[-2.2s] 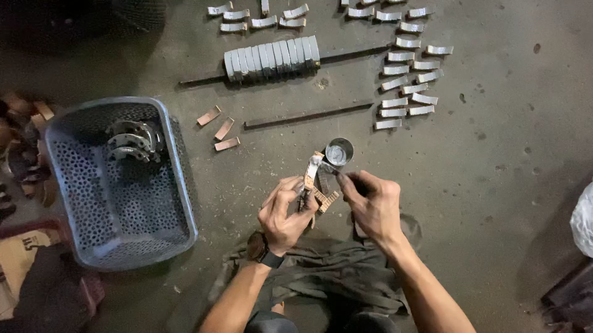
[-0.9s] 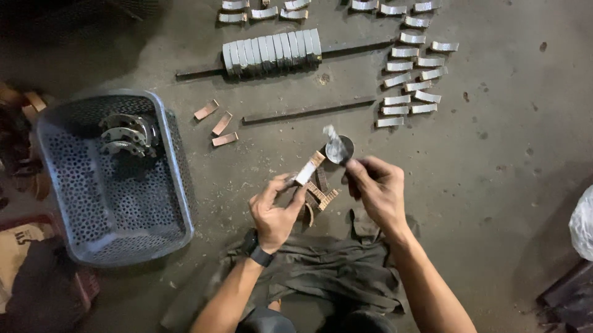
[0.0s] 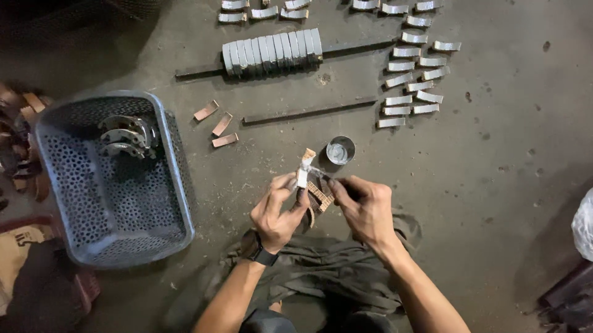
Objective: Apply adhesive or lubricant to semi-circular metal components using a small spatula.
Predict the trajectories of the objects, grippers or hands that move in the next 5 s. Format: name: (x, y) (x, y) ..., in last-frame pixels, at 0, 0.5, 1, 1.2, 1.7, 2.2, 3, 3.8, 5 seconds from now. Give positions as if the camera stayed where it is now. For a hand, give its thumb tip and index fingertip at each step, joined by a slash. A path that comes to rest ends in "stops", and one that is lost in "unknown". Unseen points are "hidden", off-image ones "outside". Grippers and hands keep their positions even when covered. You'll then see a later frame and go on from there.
small metal spatula: (322, 175) (376, 142) (380, 152) (385, 146) (373, 146) (361, 151) (356, 156) (357, 155) (327, 181)
curved brake lining: (305, 168) (295, 137) hidden hidden hidden hidden hidden hidden (322, 8)
curved brake lining: (325, 185) (325, 185) (325, 185) (325, 185) (325, 185) (325, 185) (325, 185) hidden (314, 169)
left hand: (305, 188)/(290, 190) (289, 154)/(276, 145) outside/(292, 5) (298, 1)/(296, 13) (348, 168)/(324, 121) (333, 172)/(348, 123) (328, 162)/(320, 119) (316, 183)/(327, 177) (310, 189)/(294, 188)
right hand: (334, 184)/(335, 181) (382, 157)/(373, 165) (385, 162)/(377, 168) (389, 158)/(383, 161) (384, 158)/(385, 153) (375, 159)/(376, 154) (368, 168)/(368, 162) (364, 165)/(372, 153) (339, 190)/(336, 199)

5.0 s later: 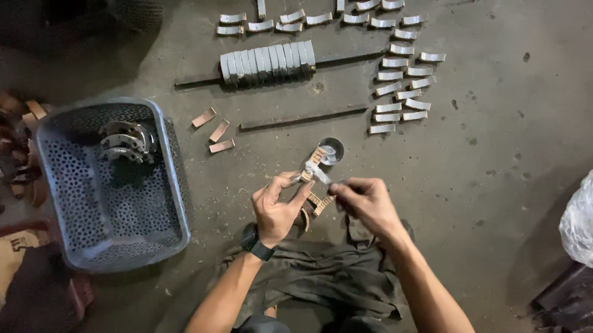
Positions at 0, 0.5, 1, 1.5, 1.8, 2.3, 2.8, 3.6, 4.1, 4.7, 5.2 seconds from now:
small metal spatula: (324, 179) (330, 171) (360, 146) (327, 145) (326, 172) (323, 179) (361, 153) (369, 155) (351, 147) (339, 170) (336, 166)
curved brake lining: (312, 165) (315, 167) (310, 186) (319, 180) (309, 171) (308, 167) (295, 158) hidden hidden outside outside
curved brake lining: (315, 200) (315, 200) (315, 200) (315, 200) (315, 200) (315, 200) (315, 200) (315, 200) (315, 200) (303, 164) (310, 166)
left hand: (308, 185)/(293, 184) (312, 187)/(297, 188) (297, 179)/(300, 172) (312, 196)/(302, 180) (306, 191)/(292, 187) (304, 186)/(289, 186) (291, 170)/(281, 161) (283, 2)/(274, 16) (290, 188)/(307, 170) (297, 180)/(291, 173) (310, 188)/(293, 188)
right hand: (336, 186)/(333, 195) (339, 179)/(339, 180) (361, 166)/(357, 164) (334, 167)/(332, 160) (336, 182)/(331, 188) (338, 186)/(338, 182) (368, 168)/(364, 168) (375, 163)/(372, 164) (359, 160)/(361, 156) (349, 183)/(343, 190) (349, 179)/(348, 185)

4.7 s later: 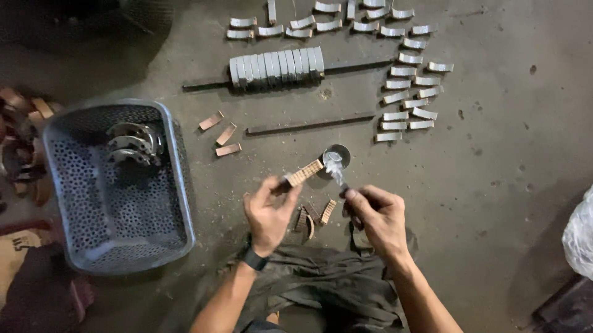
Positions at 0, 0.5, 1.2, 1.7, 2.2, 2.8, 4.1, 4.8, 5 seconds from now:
small metal spatula: (340, 179) (337, 176) (365, 159) (324, 156) (327, 179) (324, 188) (325, 202) (348, 154) (349, 157)
curved brake lining: (304, 172) (311, 176) (316, 178) (317, 197) (309, 176) (311, 173) hidden hidden hidden
left hand: (298, 188)/(292, 182) (310, 197)/(293, 198) (309, 197)/(298, 191) (313, 196)/(312, 179) (308, 194)/(295, 191) (308, 192)/(294, 193) (213, 8)/(205, 14) (301, 206)/(309, 198) (309, 215)/(321, 205)
right hand: (350, 193)/(344, 200) (350, 189)/(349, 194) (370, 175)/(365, 179) (332, 180)/(330, 172) (340, 190)/(335, 198) (337, 197)/(338, 196) (338, 211)/(336, 213) (359, 167)/(355, 174) (360, 173)/(358, 173)

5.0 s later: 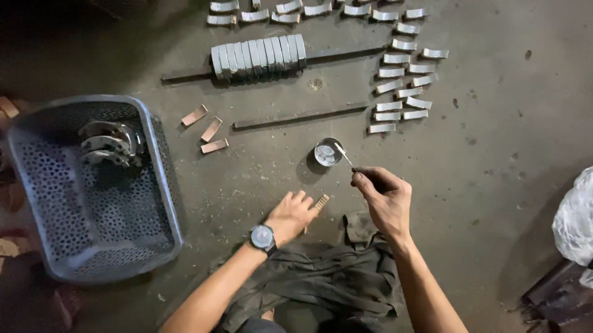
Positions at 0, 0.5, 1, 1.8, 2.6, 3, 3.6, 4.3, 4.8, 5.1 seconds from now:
small metal spatula: (347, 158) (343, 176) (340, 175) (354, 160) (339, 189) (336, 199) (328, 203) (353, 189) (366, 180) (355, 178)
small metal cup of adhesive: (328, 152) (328, 152) (328, 152) (328, 152) (301, 189) (316, 195) (307, 187) (320, 177) (330, 165) (330, 165)
curved brake lining: (304, 218) (301, 199) hidden hidden hidden hidden hidden hidden hidden (282, 172)
curved brake lining: hidden hidden (298, 199) hidden hidden hidden hidden hidden hidden (277, 198)
left hand: (305, 215)/(316, 205) (290, 198)/(287, 193) (287, 200)/(287, 197) (328, 176)/(312, 132) (278, 164)/(303, 161) (299, 172)/(311, 163) (286, 163)/(305, 157) (317, 179)/(312, 154) (315, 175)/(303, 142) (258, 169)/(258, 166)
right hand: (358, 176)/(355, 174) (355, 190)/(348, 194) (352, 191)/(345, 194) (361, 173)/(366, 162) (361, 203)/(361, 194) (350, 213)/(351, 207) (342, 214)/(338, 217) (364, 201)/(369, 197) (372, 192)/(375, 192) (364, 194)/(369, 187)

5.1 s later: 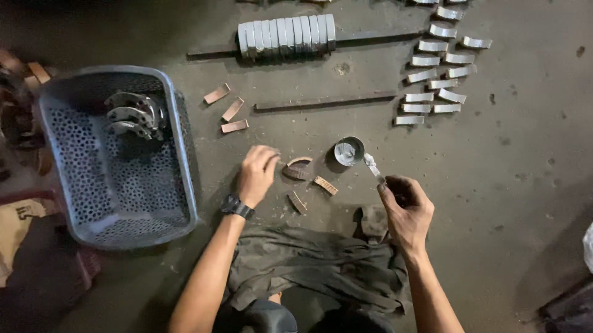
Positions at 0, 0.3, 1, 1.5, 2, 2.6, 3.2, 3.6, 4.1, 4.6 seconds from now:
small metal spatula: (375, 171) (368, 173) (380, 174) (370, 186) (355, 188) (363, 178) (358, 168) (360, 155) (349, 192) (347, 195)
curved brake lining: (299, 160) (293, 164) (276, 177) (326, 180) (336, 186) (342, 193) (349, 209) (347, 197) (332, 183) (336, 182)
left hand: (275, 155)/(275, 153) (304, 164)/(301, 162) (276, 187)/(271, 173) (319, 199)/(306, 192) (331, 204)/(311, 206) (339, 206)/(325, 208) (333, 196)/(342, 185) (337, 211)/(330, 186) (325, 200)/(311, 194) (325, 199)/(310, 196)
right hand: (383, 188)/(388, 181) (381, 188)/(385, 185) (388, 189)/(397, 179) (382, 203)/(369, 208) (369, 201)/(365, 202) (375, 193)/(375, 189) (368, 191)/(367, 177) (366, 181)/(365, 174) (361, 202)/(355, 208) (364, 205)/(363, 201)

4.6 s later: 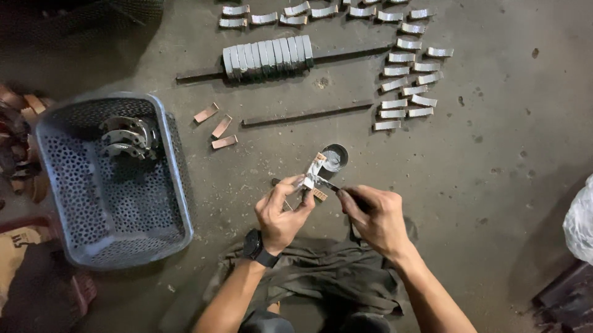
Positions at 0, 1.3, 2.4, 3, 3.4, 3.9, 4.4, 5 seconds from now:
small metal spatula: (329, 185) (359, 154) (347, 162) (331, 173) (333, 176) (372, 147) (318, 166) (345, 150)
curved brake lining: (314, 170) hidden (276, 2) (276, 2) (276, 2) (276, 2) hidden hidden
curved brake lining: (276, 182) (276, 182) (285, 163) (310, 168) (317, 170) (314, 173) (319, 199) (312, 170)
left hand: (309, 191)/(294, 188) (249, 23)/(247, 30) (284, 178)/(279, 169) (309, 189)/(293, 185) (315, 191)/(300, 191) (300, 191)/(294, 178) (314, 183)/(324, 172) (310, 190)/(299, 185)
right hand: (345, 193)/(345, 190) (369, 163)/(365, 165) (357, 176)/(350, 180) (345, 181)/(342, 191) (344, 184)/(344, 184) (378, 165)/(372, 167) (334, 184)/(331, 176) (355, 168)/(349, 176)

